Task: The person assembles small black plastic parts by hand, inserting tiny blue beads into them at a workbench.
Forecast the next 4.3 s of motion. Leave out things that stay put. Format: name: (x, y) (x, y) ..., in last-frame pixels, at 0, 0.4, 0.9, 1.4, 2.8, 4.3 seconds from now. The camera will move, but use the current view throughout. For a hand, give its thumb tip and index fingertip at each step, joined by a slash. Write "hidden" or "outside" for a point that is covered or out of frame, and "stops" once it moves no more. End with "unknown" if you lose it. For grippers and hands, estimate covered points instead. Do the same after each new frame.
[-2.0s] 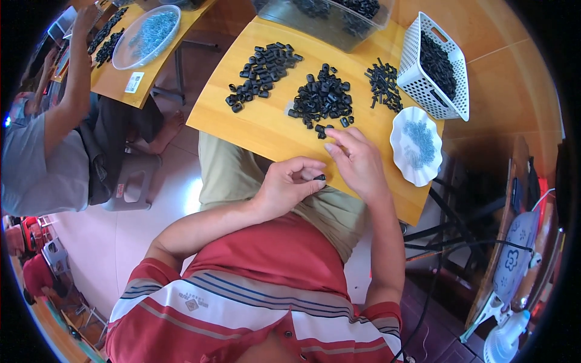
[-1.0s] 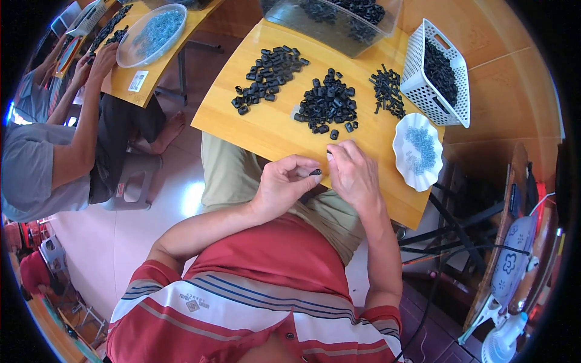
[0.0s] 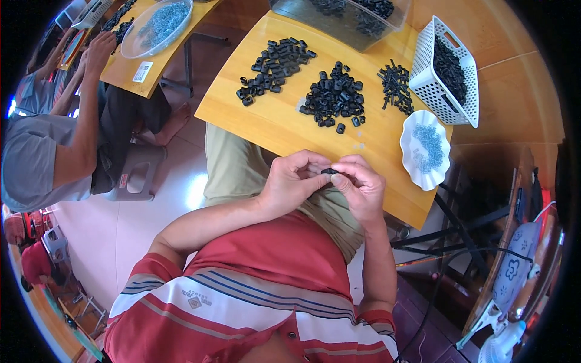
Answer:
left hand: (327, 177)/(326, 163) (325, 179)/(323, 166) (327, 175)/(326, 161) (330, 181)/(332, 170) (322, 183)/(321, 174) (317, 190)/(320, 178)

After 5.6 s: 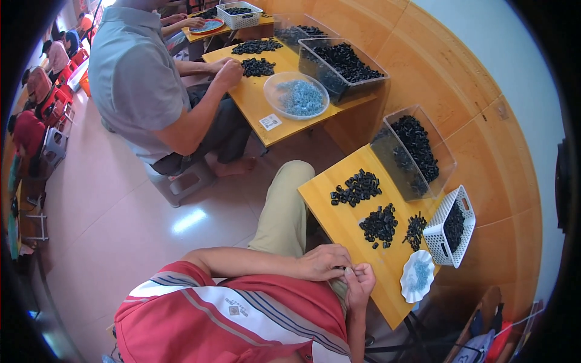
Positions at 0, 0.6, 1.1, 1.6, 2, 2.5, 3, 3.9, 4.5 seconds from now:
black plastic housing: (342, 269) hidden hidden hidden (463, 254) hidden hidden hidden hidden
left hand: (342, 272)/(350, 266) (339, 268)/(346, 262) (352, 283)/(360, 278) (354, 280)/(359, 273) (352, 276)/(356, 272) (355, 275)/(361, 270) (358, 267)/(363, 264) (355, 264)/(359, 260) (357, 261)/(360, 257)
right hand: (349, 269)/(356, 267) (342, 266)/(345, 266) (356, 281)/(357, 283) (367, 278)/(369, 277) (458, 251)/(467, 250) (411, 253)/(415, 250) (388, 250)/(393, 244) (377, 253)/(382, 245) (376, 258)/(378, 254)

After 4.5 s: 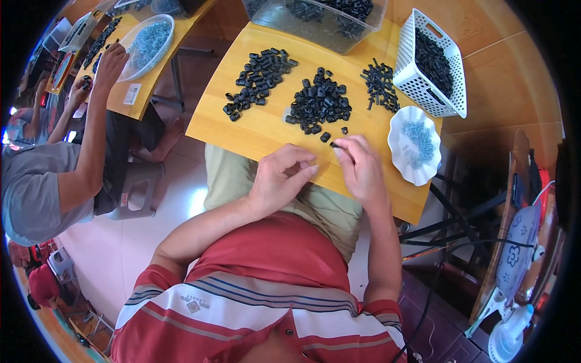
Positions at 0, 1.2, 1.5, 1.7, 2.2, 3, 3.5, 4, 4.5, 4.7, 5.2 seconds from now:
black plastic housing: (335, 144) hidden hidden hidden (330, 172) (325, 175) (323, 173) (322, 173) (324, 173) (323, 174) (327, 177)
small black plastic insert: (345, 130) (345, 130) (345, 130) (345, 130) (345, 130) (345, 130) (343, 129) (337, 148) (330, 171) (328, 173) (334, 177)
left hand: (311, 170)/(313, 161) (323, 175)/(323, 170) (324, 178)/(324, 173) (324, 180)/(325, 175) (326, 180)/(327, 171) (325, 178)/(323, 163) (322, 178)/(321, 169) (322, 178)/(321, 170) (323, 178)/(322, 164) (323, 179)/(320, 164) (327, 181)/(324, 168)
right hand: (338, 150)/(338, 143) (406, 149)/(407, 141) (403, 146)/(402, 146) (403, 146)/(402, 145) (371, 162)/(371, 159) (328, 176)/(330, 172) (343, 132)/(350, 129) (345, 137)/(347, 134) (332, 172)/(332, 167) (329, 176)/(332, 170) (334, 179)/(336, 173)

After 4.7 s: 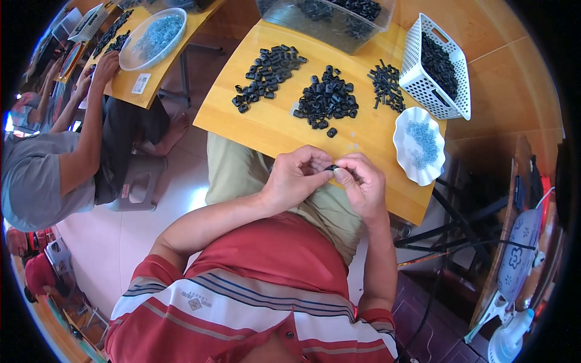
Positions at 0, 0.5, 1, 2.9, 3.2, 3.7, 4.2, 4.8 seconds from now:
black plastic housing: (330, 168) (333, 172) (332, 174) (350, 147) (431, 118) hidden hidden hidden
small black plastic insert: (335, 167) (341, 172) (339, 174) (355, 150) (437, 115) hidden hidden hidden
left hand: (329, 174)/(327, 160) (333, 177)/(331, 164) (333, 179)/(330, 166) (326, 173)/(325, 160) (319, 175)/(321, 165) (325, 186)/(329, 171) outside outside
right hand: (336, 171)/(338, 165) (341, 175)/(342, 168) (338, 177)/(339, 172) (344, 155)/(348, 150) (422, 123)/(435, 119) (441, 94)/(445, 90) (364, 120)/(362, 111) (353, 126)/(348, 113)

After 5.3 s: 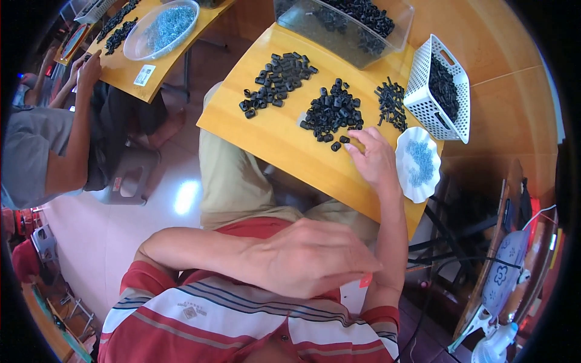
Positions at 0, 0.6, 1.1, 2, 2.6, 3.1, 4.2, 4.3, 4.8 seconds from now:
black plastic housing: (344, 139) (345, 154) (346, 182) hidden hidden (352, 178) (346, 178) (343, 176) (337, 177)
left hand: (356, 277)/(370, 265) (331, 170)/(333, 157) (340, 182)/(341, 178) (336, 193)/(340, 189) (337, 186)/(347, 180) (350, 183)/(350, 171) (346, 181)/(344, 171) (344, 180)/(342, 170) (336, 181)/(334, 174)
right hand: (351, 145)/(351, 135) (352, 160)/(353, 156) (349, 185)/(351, 180) (407, 168)/(406, 165) (405, 169)/(404, 163) (365, 176)/(362, 171) (356, 179)/(354, 173) (354, 180)/(351, 174) (360, 135)/(364, 121)

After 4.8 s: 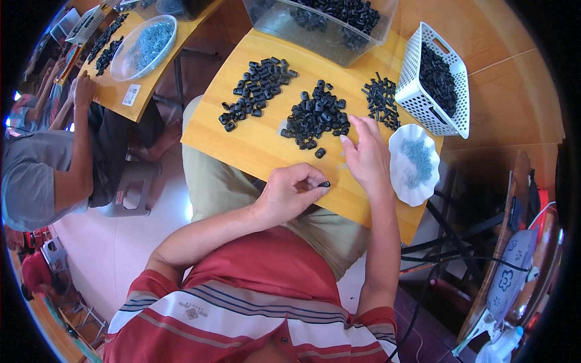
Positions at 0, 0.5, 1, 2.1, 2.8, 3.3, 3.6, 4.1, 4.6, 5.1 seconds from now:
small black plastic insert: hidden (338, 134) (337, 136) (333, 170) (327, 182) (324, 186) (323, 185) (327, 186) hidden hidden
right hand: (348, 138)/(352, 123) (346, 148)/(347, 137) (344, 148)/(343, 133) (333, 174)/(336, 168) (326, 187)/(330, 179) (324, 187)/(323, 183) (326, 185)/(321, 182) (332, 182)/(324, 180) (326, 187)/(327, 180) (416, 133)/(423, 126)

